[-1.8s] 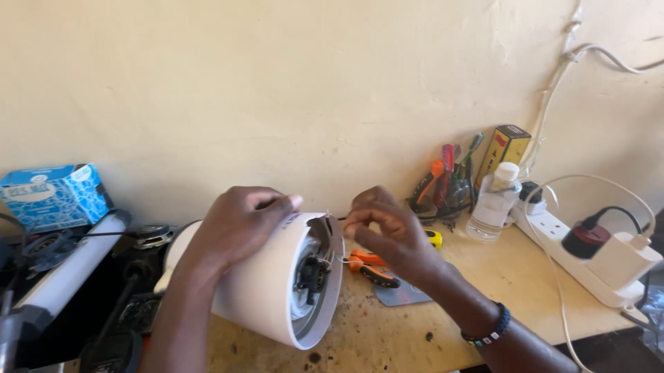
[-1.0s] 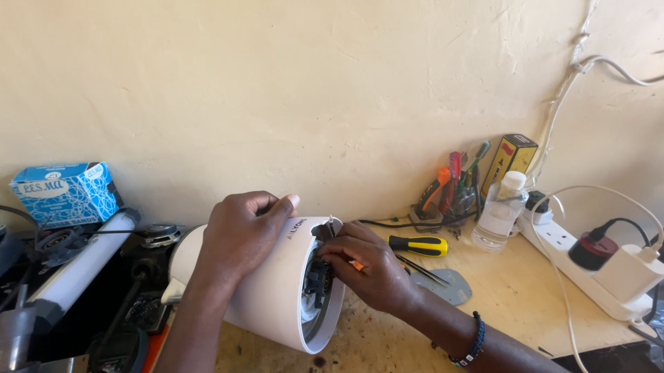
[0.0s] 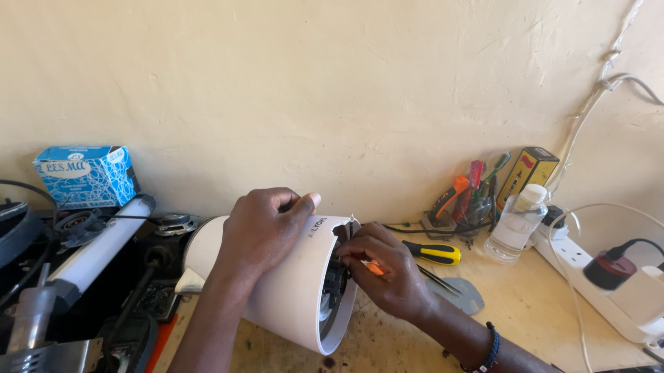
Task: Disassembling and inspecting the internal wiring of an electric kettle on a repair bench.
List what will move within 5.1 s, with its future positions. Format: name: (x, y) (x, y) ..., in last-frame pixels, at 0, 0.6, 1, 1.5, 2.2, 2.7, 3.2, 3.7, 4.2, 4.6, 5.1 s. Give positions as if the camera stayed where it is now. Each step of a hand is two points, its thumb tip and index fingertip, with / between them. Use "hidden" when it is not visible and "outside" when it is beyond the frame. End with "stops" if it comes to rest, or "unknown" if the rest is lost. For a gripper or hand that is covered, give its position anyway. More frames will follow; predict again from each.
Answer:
left hand: (313, 197)/(300, 231) (313, 197)/(301, 229) (313, 198)/(303, 230) (312, 198)/(303, 229) (318, 203)/(304, 224) (324, 203)/(312, 223) (341, 204)/(321, 224) (325, 197)/(316, 226) (319, 195)/(315, 226) stops
right hand: (346, 257)/(339, 253) (355, 260)/(334, 255) (357, 258)/(335, 252) (361, 261)/(336, 255) (362, 270)/(332, 254) (358, 272)/(336, 252) (364, 273)/(338, 261) (360, 273)/(334, 263) (358, 271)/(337, 263) (363, 277)/(334, 264) (364, 278)/(332, 264)

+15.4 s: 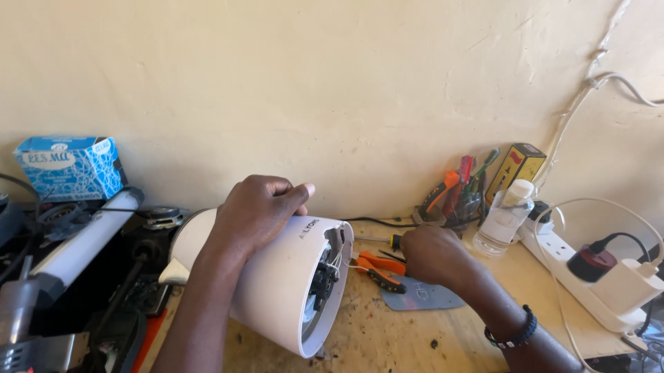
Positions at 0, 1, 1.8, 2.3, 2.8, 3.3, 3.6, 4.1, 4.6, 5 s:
metal tweezers: (398, 259) (377, 260) (370, 267) (367, 270) (363, 273) (363, 285) (366, 287) (365, 273) (370, 269) (368, 267)
left hand: (306, 190)/(305, 212) (306, 186)/(303, 217) (297, 195)/(295, 222) (318, 197)/(310, 225) (329, 209)/(313, 226) (328, 210)/(310, 228) (328, 209)/(311, 229) (317, 201)/(313, 224) stops
right hand: (416, 260)/(420, 268) (334, 262)/(341, 260) (332, 264)/(337, 266) (332, 268)/(339, 269) (330, 268)/(331, 265) (330, 267)/(333, 271) (329, 266)/(332, 272) (331, 265)/(331, 264) (332, 265)/(333, 265) (331, 262)/(332, 260)

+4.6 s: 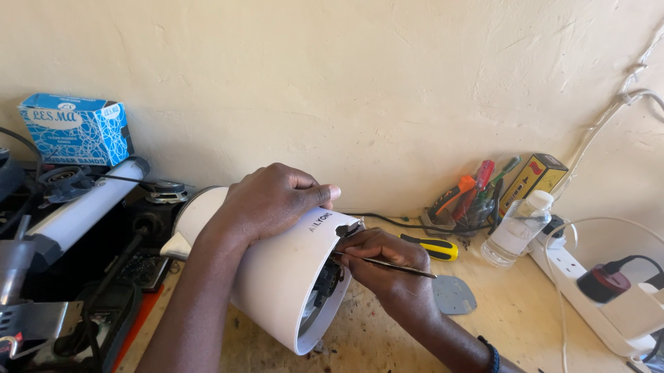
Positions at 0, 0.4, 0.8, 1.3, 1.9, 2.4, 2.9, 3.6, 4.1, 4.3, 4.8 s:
metal tweezers: (390, 265) (391, 263) (390, 269) (388, 278) (391, 274) (388, 280) (390, 272) (386, 280) (387, 267) (382, 276) (382, 273)
left hand: (335, 188)/(327, 216) (332, 186)/(327, 214) (333, 188)/(328, 216) (334, 187)/(328, 214) (332, 186)/(327, 214) (334, 187)/(328, 214) (330, 184)/(326, 213) (331, 185)/(327, 214) (332, 183)/(322, 211) (338, 193)/(322, 215) (368, 216)/(328, 236)
right hand: (342, 258)/(343, 258) (342, 255)/(342, 253) (342, 260)/(344, 261) (338, 265)/(346, 269) (339, 262)/(344, 264) (337, 262)/(347, 269) (338, 259)/(342, 260) (335, 260)/(344, 270) (339, 257)/(341, 258) (330, 265)/(337, 265) (333, 261)/(336, 260)

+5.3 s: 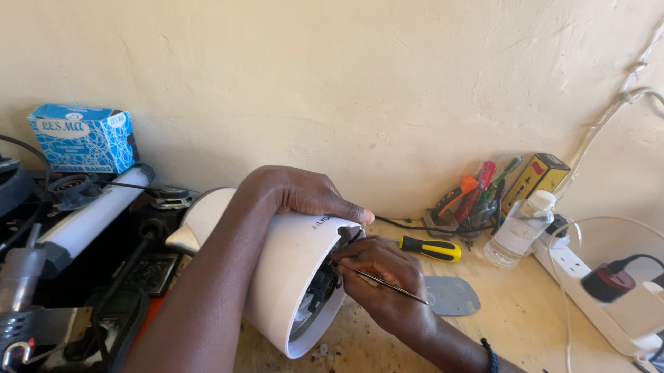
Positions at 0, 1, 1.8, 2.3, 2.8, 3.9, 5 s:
metal tweezers: (388, 285) (389, 286) (381, 301) (389, 280) (388, 294) (392, 298) (369, 345)
right hand: (338, 267)/(343, 268) (338, 269)/(342, 268) (336, 268)/(345, 281) (339, 268)/(341, 269) (337, 271)/(344, 278) (334, 281)/(338, 280) (308, 303)/(320, 315)

